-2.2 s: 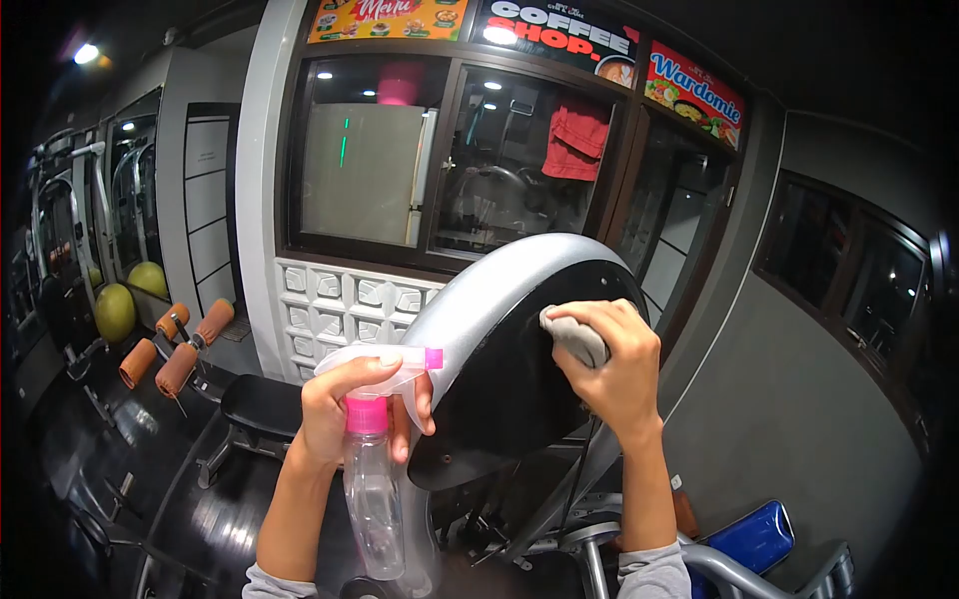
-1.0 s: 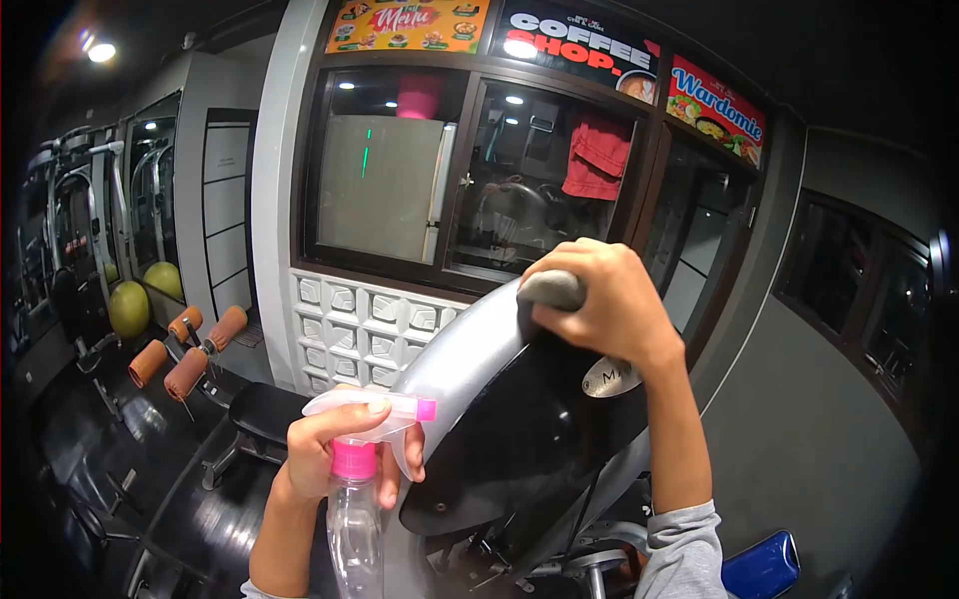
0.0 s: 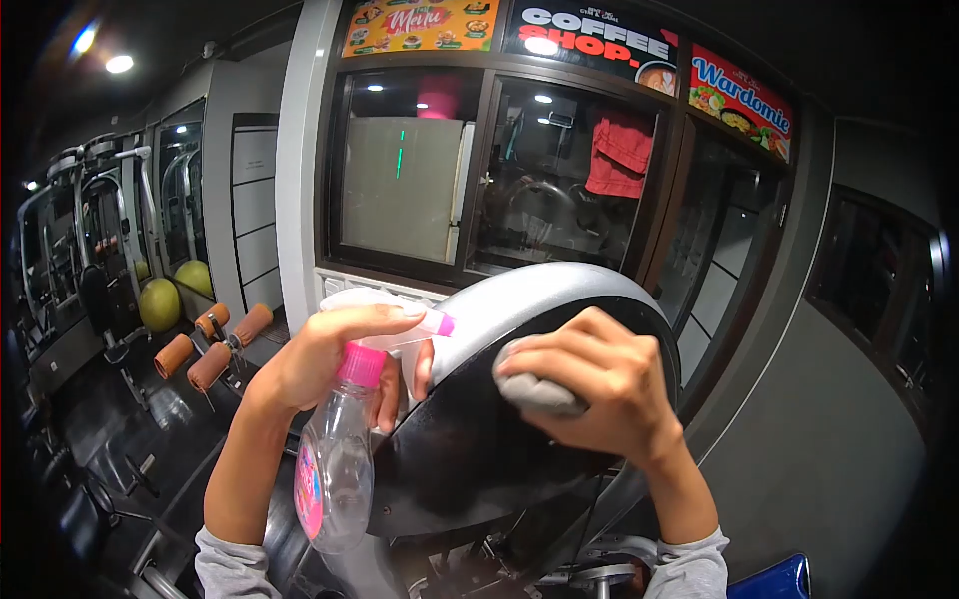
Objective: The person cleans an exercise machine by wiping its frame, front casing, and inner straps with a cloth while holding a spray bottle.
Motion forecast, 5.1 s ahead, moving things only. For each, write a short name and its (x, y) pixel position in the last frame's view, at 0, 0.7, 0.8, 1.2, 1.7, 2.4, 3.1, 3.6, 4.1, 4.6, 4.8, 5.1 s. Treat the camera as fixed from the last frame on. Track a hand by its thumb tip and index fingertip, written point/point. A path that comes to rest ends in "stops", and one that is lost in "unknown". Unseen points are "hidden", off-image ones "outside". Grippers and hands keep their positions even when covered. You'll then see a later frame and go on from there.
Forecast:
clear spray bottle with pink cap: (343, 427) (368, 432) (371, 429) (370, 431) (369, 437) (379, 447) (385, 447) (386, 449) (386, 410) (409, 369) (410, 373) (398, 389)
grey cleaning cloth: (536, 389) (594, 384) (575, 383) (598, 434) (584, 475) (616, 458) (554, 451) (523, 415) (533, 339) (618, 319) (577, 317) (568, 248)
left hand: (406, 301)/(419, 367) (433, 312)/(445, 362) (438, 310)/(448, 362) (430, 303)/(444, 367) (438, 313)/(454, 362) (450, 333)/(460, 372) (447, 325)/(453, 371) (446, 321)/(454, 368) (457, 271)/(456, 329) (480, 227)/(481, 282) (486, 232)/(486, 286) (459, 243)/(469, 311)
right hand: (523, 386)/(522, 366) (574, 385)/(577, 360) (557, 387)/(560, 364) (581, 437)/(584, 407) (572, 475)/(575, 450) (591, 456)/(607, 434) (550, 441)/(554, 419) (524, 400)/(520, 383) (531, 345)/(533, 316) (604, 328)/(604, 307) (571, 321)/(567, 298) (563, 265)/(555, 242)

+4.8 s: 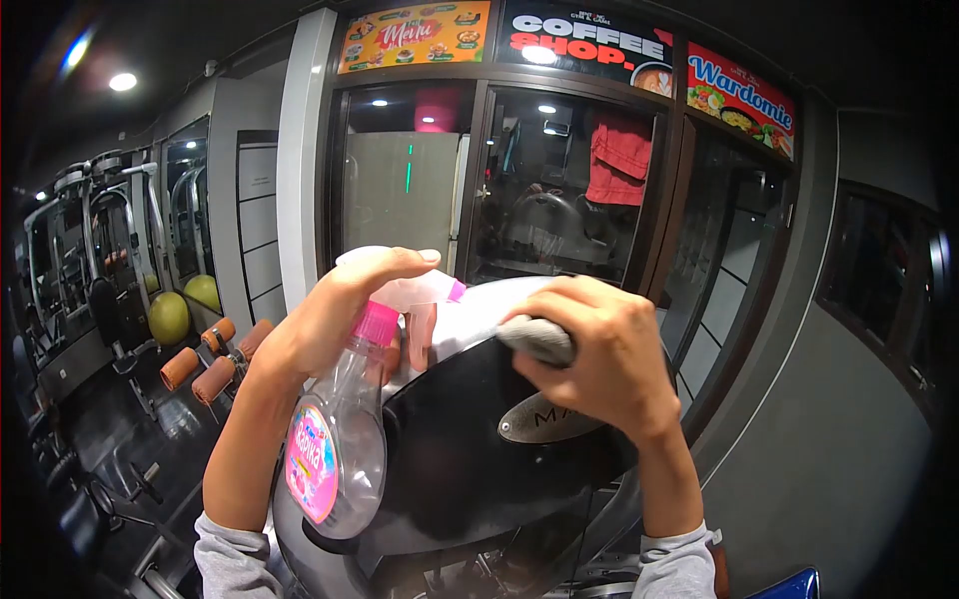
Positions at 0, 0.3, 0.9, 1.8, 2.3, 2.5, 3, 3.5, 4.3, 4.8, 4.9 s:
clear spray bottle with pink cap: (348, 397) (332, 412) (344, 426) (425, 510) (456, 534) (456, 539) (454, 543) (471, 546) (495, 567) (540, 554) (540, 550)
grey cleaning cloth: (536, 338) (533, 262) (586, 289) (521, 420) (547, 433) (598, 445) (562, 495) (543, 519) (628, 477) (644, 463) (641, 463)
left hand: (420, 251)/(432, 308) (392, 264)/(409, 334) (412, 289)/(421, 351) (461, 365)/(462, 419) (502, 407)/(494, 462) (501, 411)/(494, 461) (494, 422)/(486, 466) (511, 434)/(501, 472) (550, 467)/(530, 503) (620, 436)/(577, 486) (620, 436)/(572, 484)
right hand: (531, 343)/(523, 318) (527, 280)/(521, 256) (567, 302)/(563, 282) (515, 419)/(518, 398) (543, 423)/(546, 409) (578, 437)/(584, 425) (553, 489)/(552, 478) (541, 511)/(536, 498) (612, 478)/(623, 455) (622, 465)/(638, 441) (620, 465)/(636, 440)

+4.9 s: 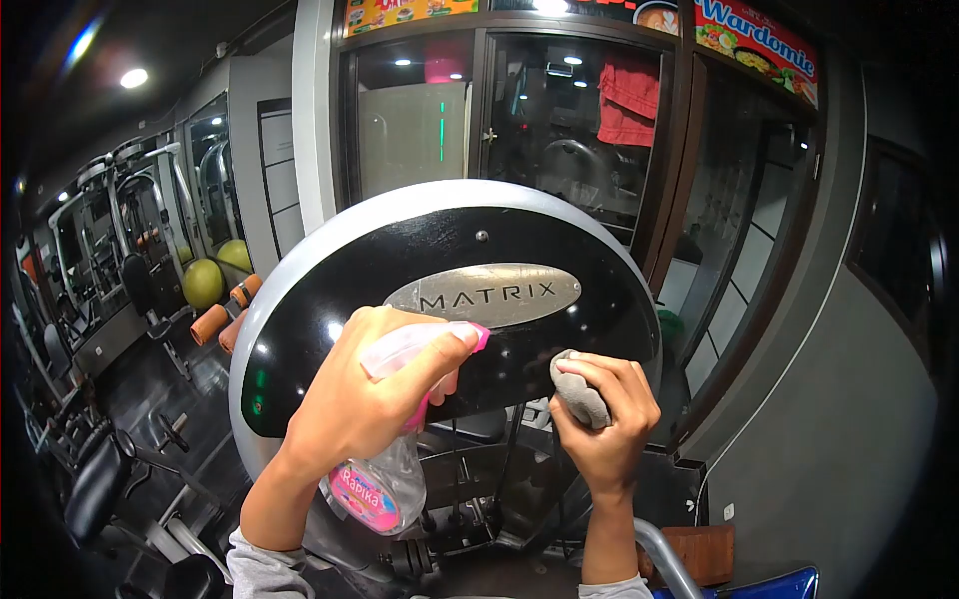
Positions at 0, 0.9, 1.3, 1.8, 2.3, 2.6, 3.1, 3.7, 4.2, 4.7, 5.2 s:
clear spray bottle with pink cap: (382, 442) (327, 332) (316, 322) (304, 290) (298, 303) (295, 302) (292, 290) (302, 291) (307, 297) (309, 305) (275, 310)
grey cleaning cloth: (578, 392) (476, 391) (472, 341) (481, 297) (487, 251) (487, 235) (474, 181) (485, 177) (458, 227) (462, 255) (537, 268)
left hand: (476, 325)/(447, 385) (370, 178)/(380, 245) (350, 158)/(371, 245) (377, 152)/(379, 233) (355, 169)/(380, 240) (348, 170)/(377, 241) (349, 170)/(373, 238) (362, 176)/(385, 232) (370, 176)/(382, 244) (369, 179)/(382, 249) (307, 177)/(340, 247)
right hand: (558, 394)/(567, 361) (478, 382)/(464, 359) (460, 324)/(461, 307) (478, 300)/(464, 260) (482, 256)/(467, 221) (479, 246)/(468, 212) (464, 194)/(460, 176) (478, 193)/(472, 175) (465, 232)/(455, 210) (462, 261)/(446, 232) (519, 279)/(516, 248)

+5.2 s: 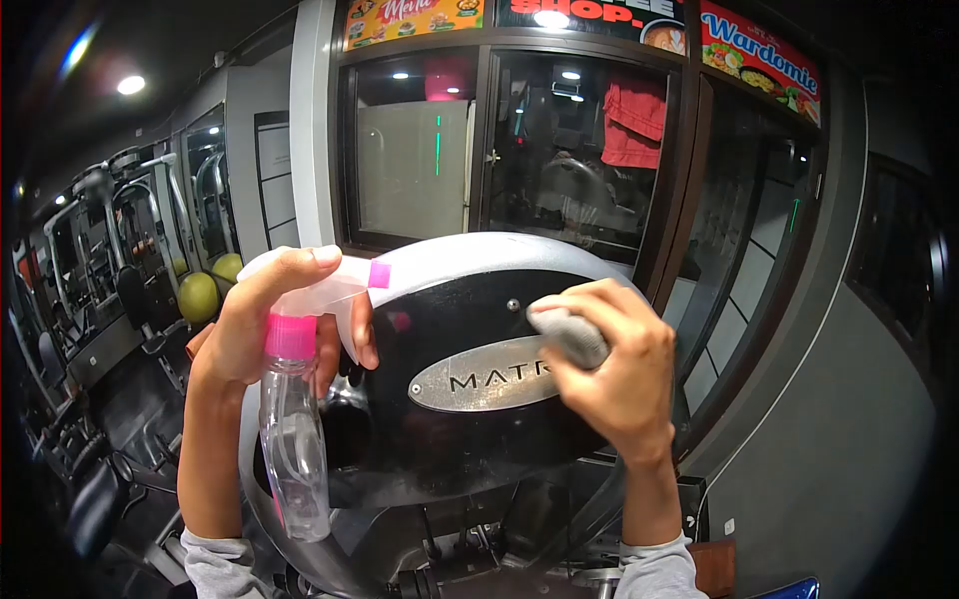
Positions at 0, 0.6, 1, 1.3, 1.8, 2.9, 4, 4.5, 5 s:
clear spray bottle with pink cap: (294, 397) (353, 492) (399, 538) (407, 539) (413, 539) (485, 541) (353, 369) (342, 370) (329, 364)
grey cleaning cloth: (569, 334) (550, 393) (606, 419) (526, 481) (517, 487) (616, 477) (588, 402) (586, 339) (523, 295)
left hand: (320, 243)/(360, 318) (397, 376)/(424, 423) (433, 435)/(447, 465) (434, 450)/(449, 471) (449, 461)/(451, 477) (549, 440)/(524, 466) (417, 222)/(412, 288) (413, 235)/(418, 288) (400, 242)/(409, 307)
right hand: (550, 344)/(549, 314) (530, 393)/(535, 361) (583, 421)/(587, 396) (522, 473)/(518, 455) (515, 476)/(514, 456) (596, 472)/(611, 450) (576, 399)/(576, 370) (565, 348)/(560, 313) (517, 306)/(506, 272)

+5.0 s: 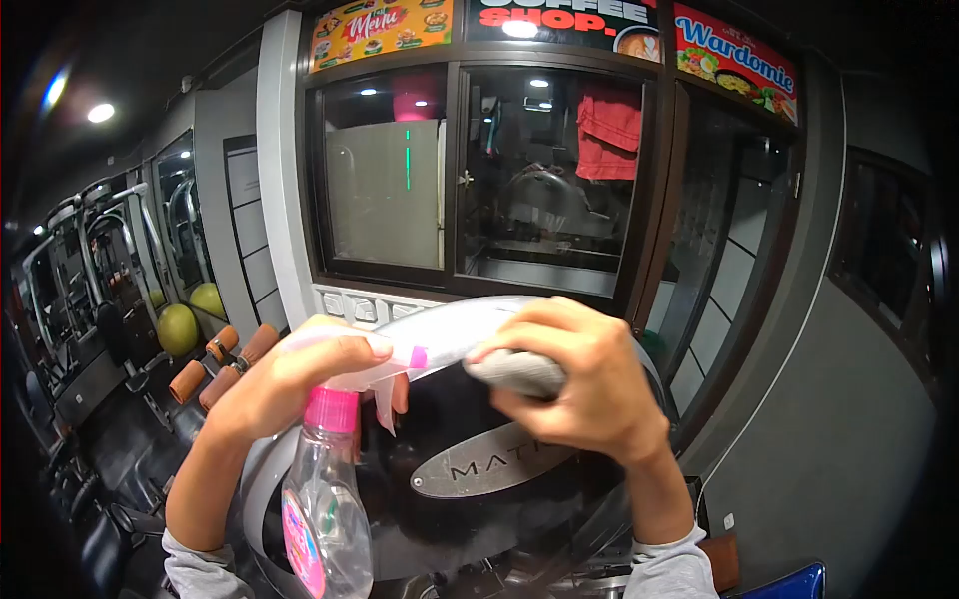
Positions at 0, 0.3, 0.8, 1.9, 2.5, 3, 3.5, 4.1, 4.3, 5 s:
clear spray bottle with pink cap: (328, 472) (332, 469) (347, 468) (375, 490) (422, 563) (450, 598) (486, 588) (490, 591) (489, 591) (550, 583)
grey cleaning cloth: (517, 371) (544, 329) (597, 302) (566, 400) (591, 441) (576, 493) (582, 501) (583, 514) (645, 462) (628, 490)
left hand: (383, 340)/(400, 397) (384, 341)/(400, 391) (392, 329)/(401, 392) (421, 338)/(428, 399) (494, 446)/(478, 494) (522, 511)/(502, 532) (553, 500)/(532, 514) (540, 506)/(525, 519) (542, 509)/(527, 520) (634, 476)/(583, 503)
right hand: (511, 382)/(498, 349) (536, 338)/(522, 312) (585, 312)/(575, 299) (548, 404)/(554, 376) (570, 442)/(571, 418) (562, 492)/(565, 477) (568, 503)/(578, 488) (566, 516)/(576, 501) (626, 458)/(641, 438) (605, 483)/(625, 461)

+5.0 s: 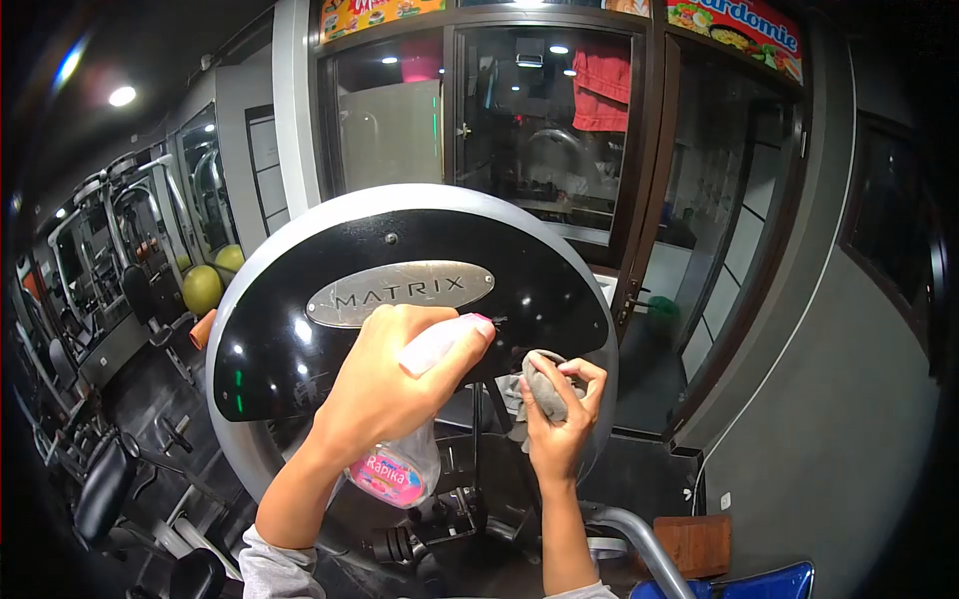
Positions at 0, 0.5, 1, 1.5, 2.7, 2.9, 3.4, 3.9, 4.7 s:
clear spray bottle with pink cap: (402, 434) (360, 373) (344, 350) (328, 319) (315, 280) (320, 273) (329, 275) (339, 283) (345, 289)
grey cleaning cloth: (545, 392) (493, 331) (478, 301) (470, 253) (454, 182) (509, 189) (477, 208) (506, 213) (516, 269)
left hand: (490, 326)/(455, 363) (389, 248)/(395, 315) (366, 258)/(391, 225) (368, 203)/(352, 214) (362, 196)/(366, 216) (368, 183)/(373, 210) (372, 205)/(388, 211) (375, 212)/(397, 199) (382, 211)/(391, 203)
right hand: (524, 382)/(538, 355) (482, 333)/(480, 297) (471, 302)/(466, 270) (466, 258)/(458, 228) (455, 188)/(452, 170) (502, 195)/(499, 185) (472, 211)/(468, 192) (490, 222)/(493, 202) (504, 274)/(500, 243)

